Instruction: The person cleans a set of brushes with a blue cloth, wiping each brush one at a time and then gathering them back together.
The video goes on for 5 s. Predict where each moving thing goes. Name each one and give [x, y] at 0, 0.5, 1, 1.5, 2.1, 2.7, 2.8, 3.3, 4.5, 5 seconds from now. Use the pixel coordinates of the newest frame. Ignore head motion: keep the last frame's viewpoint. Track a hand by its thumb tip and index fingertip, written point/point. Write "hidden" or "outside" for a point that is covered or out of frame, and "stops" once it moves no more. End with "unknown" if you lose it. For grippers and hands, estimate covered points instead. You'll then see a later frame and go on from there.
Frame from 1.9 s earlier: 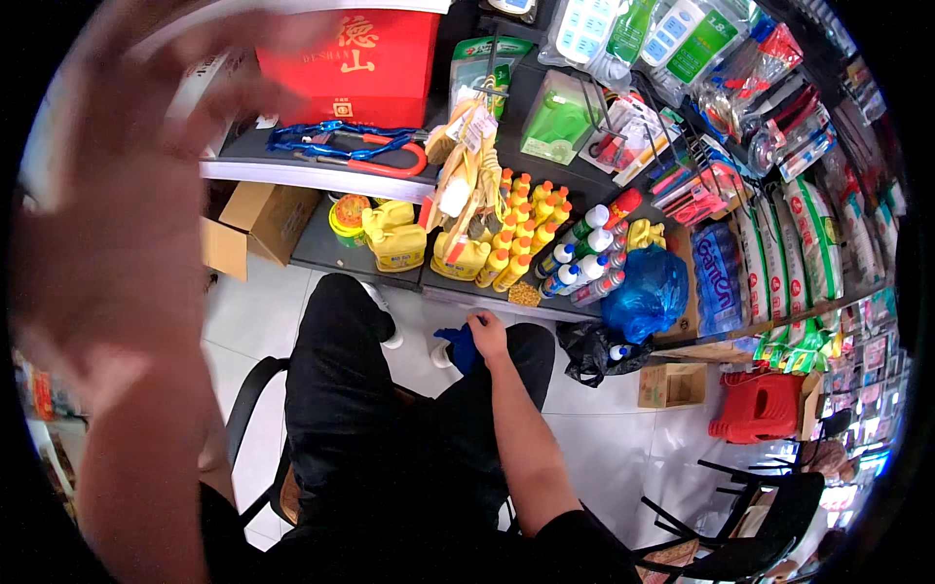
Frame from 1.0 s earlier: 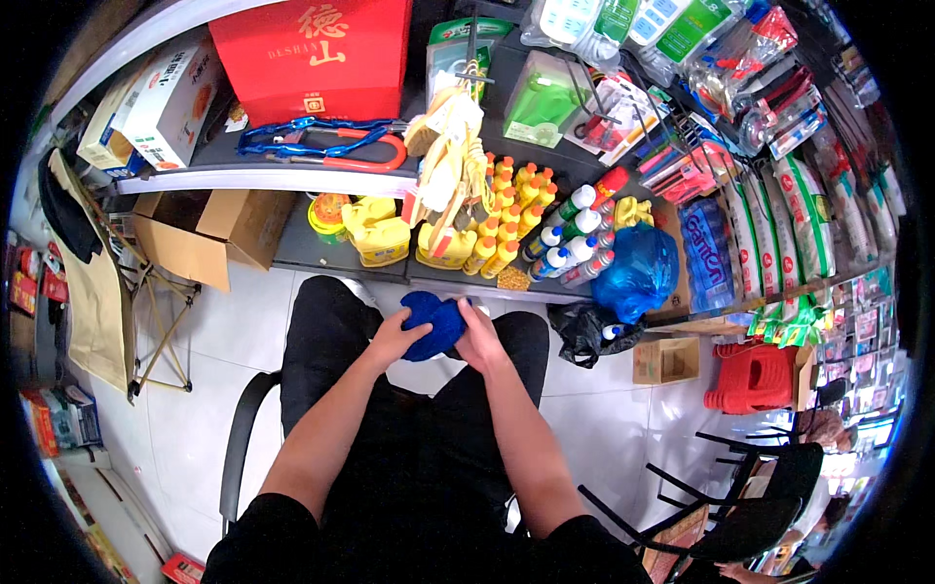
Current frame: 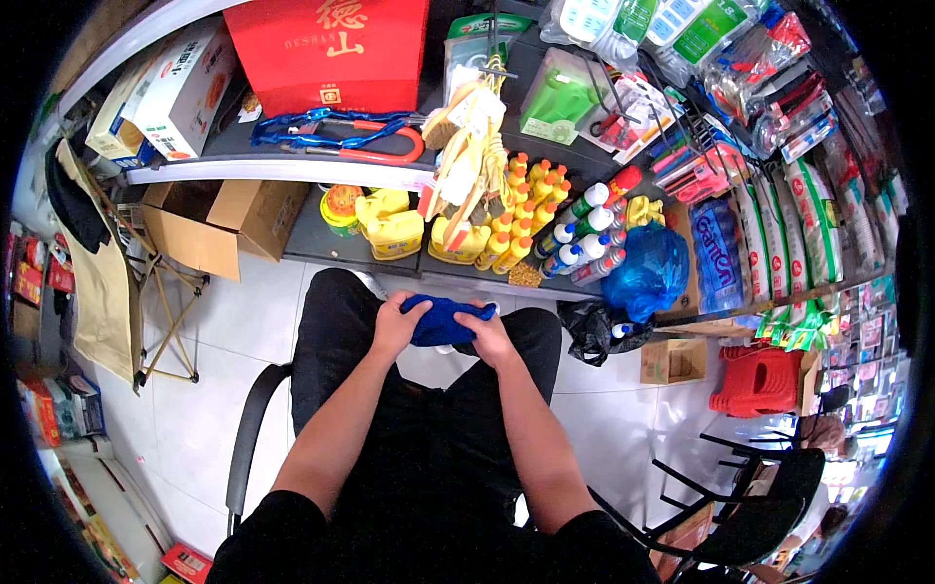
blue cloth: [444, 321] [464, 320] [469, 313] [454, 291] [448, 275] [464, 287] [473, 292] [471, 328] [438, 353] [474, 259]
bunch of wooden brushes: [460, 178] [453, 185] [445, 195] [435, 198] [439, 199] [471, 214] [483, 218] [493, 239] [413, 254] [405, 250]
left hand: [425, 300]/[417, 297] [461, 239]/[441, 221] [446, 246]/[432, 239] [437, 244]/[434, 221] [425, 252]/[431, 232] [436, 256]/[447, 249] [440, 255]/[454, 245] [440, 263]/[431, 240] [377, 233]/[434, 229] [374, 232]/[428, 232]
right hand: [454, 311]/[455, 304] [486, 286]/[478, 287] [484, 280]/[478, 280] [464, 268]/[471, 252] [455, 240]/[454, 231] [498, 246]/[472, 242] [501, 256]/[481, 251] [496, 298]/[498, 290] [441, 322]/[449, 305] [454, 234]/[480, 204]

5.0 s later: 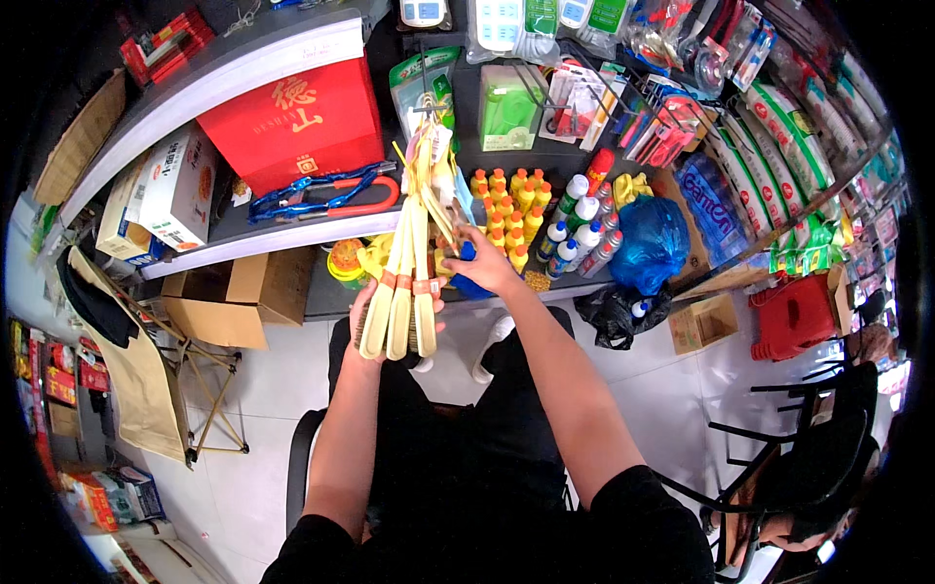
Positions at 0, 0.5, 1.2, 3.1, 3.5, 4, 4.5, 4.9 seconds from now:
blue cloth: [469, 277] [465, 287] [458, 343] [448, 353] [441, 352] [462, 337] [414, 298] [418, 303]
bunch of wooden brushes: [403, 285] [398, 283] [421, 284] [433, 236] [442, 212] stops
wooden brush with orange label: hidden hidden hidden [419, 283] [415, 277] [416, 256] [425, 253] [426, 256]
left hand: [368, 275]/[417, 263] [368, 281]/[414, 265] [431, 299]/[423, 262] [432, 300]/[428, 265] [387, 278]/[412, 274] [404, 273]/[414, 268] [411, 286]/[432, 276] [404, 291]/[423, 282]
right hand: [443, 259]/[461, 226] [439, 274]/[450, 240] [435, 329]/[446, 305] [427, 322]/[432, 302] [422, 320]/[426, 307] [478, 284]/[475, 287] [417, 328]/[421, 306] [424, 309]/[437, 281]

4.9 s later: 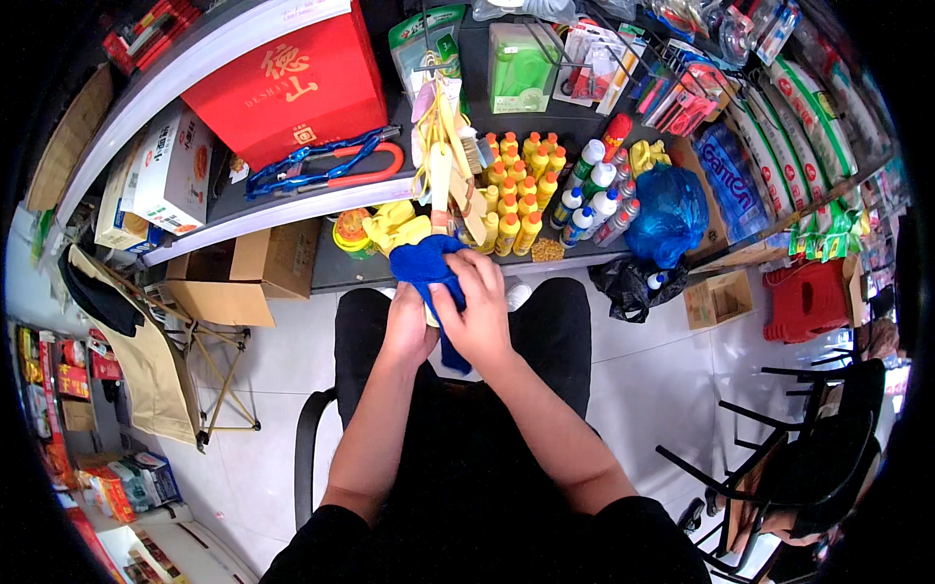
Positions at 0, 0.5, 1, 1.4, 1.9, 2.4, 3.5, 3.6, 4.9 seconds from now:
blue cloth: [431, 277] [431, 253] [434, 242] [425, 275] [422, 266] [420, 213] [491, 288] [489, 289] [502, 266]
wooden brush with orange label: [440, 226] [435, 212] [436, 198] [429, 228] [425, 224] [422, 249] [427, 218] [424, 218] [433, 228]
left hand: [416, 263]/[437, 253] [420, 257]/[435, 237] [421, 257]/[434, 237] [408, 254]/[424, 241] [411, 246]/[422, 234] [410, 242]/[421, 223] [421, 214]/[430, 219] [421, 200]/[429, 208] [434, 232]/[441, 236]
right hand: [438, 284]/[451, 254] [428, 265]/[449, 231] [429, 250]/[452, 219] [427, 284]/[444, 258] [426, 282]/[441, 256] [420, 217]/[442, 194] [518, 273]/[505, 264] [519, 274]/[505, 268] [510, 256]/[509, 239]

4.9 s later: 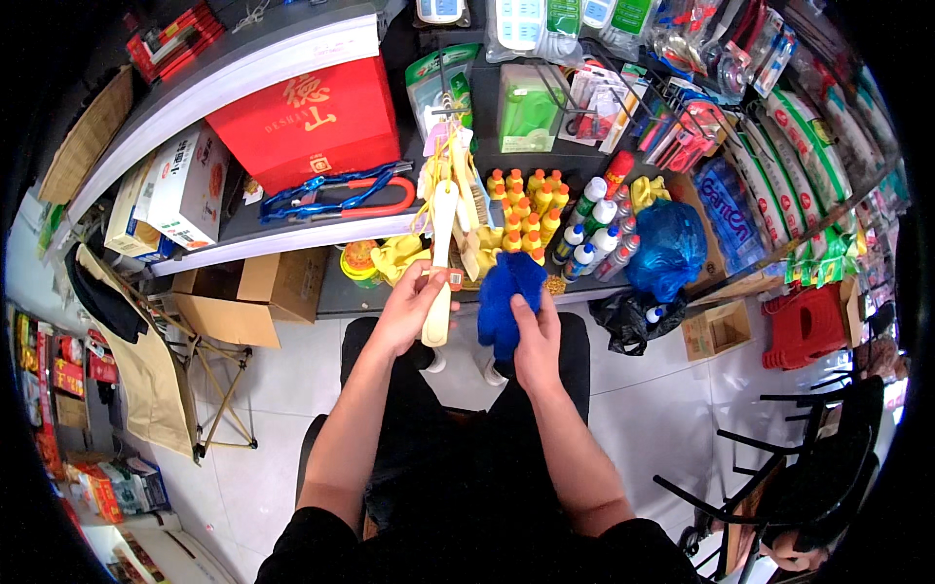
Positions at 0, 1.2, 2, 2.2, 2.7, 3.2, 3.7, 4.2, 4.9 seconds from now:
blue cloth: [507, 301] [441, 250] [437, 235] [443, 269] [480, 287] [449, 295] [449, 305] [431, 299] [442, 312]
wooden brush with orange label: [441, 263] [439, 270] [433, 271] [435, 280] [434, 268] [443, 264] [447, 269] [423, 251] [441, 266]
left hand: [442, 266]/[449, 270] [440, 275]/[452, 280] [434, 271]/[448, 278] [434, 272]/[447, 279] [423, 276]/[431, 276] [424, 286]/[442, 278] [427, 283]/[439, 272] [414, 270]/[434, 263] [426, 270]/[434, 283]
right hand: [515, 292]/[515, 275] [446, 221]/[461, 217] [436, 231]/[450, 225] [438, 256]/[449, 250] [501, 267]/[491, 265] [445, 292]/[460, 282] [443, 305]/[460, 293] [432, 298]/[448, 287] [438, 303]/[451, 300]

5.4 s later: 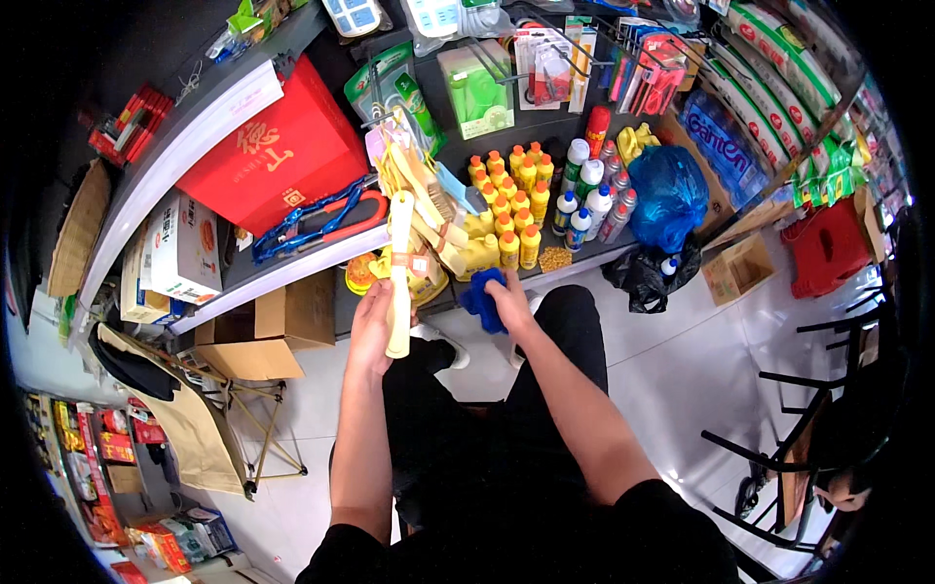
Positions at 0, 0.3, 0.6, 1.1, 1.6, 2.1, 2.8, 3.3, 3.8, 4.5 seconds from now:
blue cloth: [484, 298] [477, 297] [462, 300] [480, 355] [472, 359] [470, 368] stops
wooden brush with orange label: [400, 272] [397, 266] [415, 273] [474, 264] [432, 275] [370, 269] [393, 246] [398, 231] [324, 215] [343, 192]
wooden brush with orange label: hidden hidden hidden hidden [461, 298] [441, 280] [441, 273] [440, 274] [429, 281] [435, 278]
left hand: [385, 274]/[399, 279] [386, 282]/[398, 278] [411, 294]/[422, 283] [491, 283]/[485, 268] [440, 292]/[449, 277] [339, 296]/[375, 266] [359, 222]/[367, 217] [383, 231]/[395, 224] [338, 231]/[322, 205] [353, 195]/[346, 158]
right hand: [486, 284]/[483, 279] [460, 277]/[483, 241] [446, 270]/[465, 243] [454, 316]/[453, 294] [458, 329]/[468, 307] [464, 343]/[464, 323] [459, 341]/[461, 318] stops

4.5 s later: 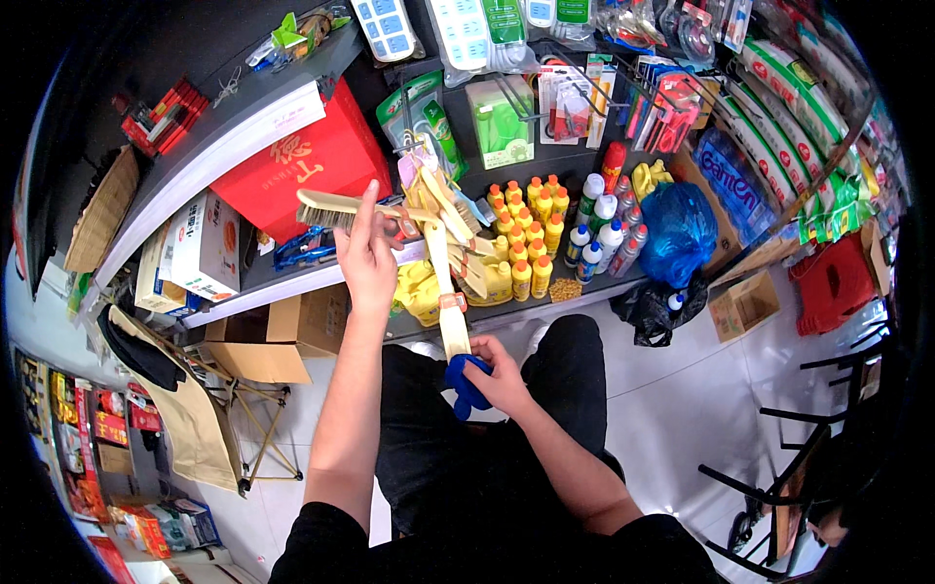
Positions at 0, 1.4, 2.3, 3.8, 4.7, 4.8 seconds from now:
blue cloth: [467, 384] [461, 390] stops
wooden brush with orange label: [368, 212] [396, 109] [414, 107] [402, 122] stops
left hand: [377, 215]/[373, 181] [403, 92]/[360, 54] [416, 117]/[415, 105] [427, 154]/[404, 116] [417, 136]/[398, 125] [419, 139]/[403, 128]
right hand: [461, 362]/[465, 343] [455, 367]/[461, 349] [449, 378]/[456, 357] [452, 376]/[462, 356] stops

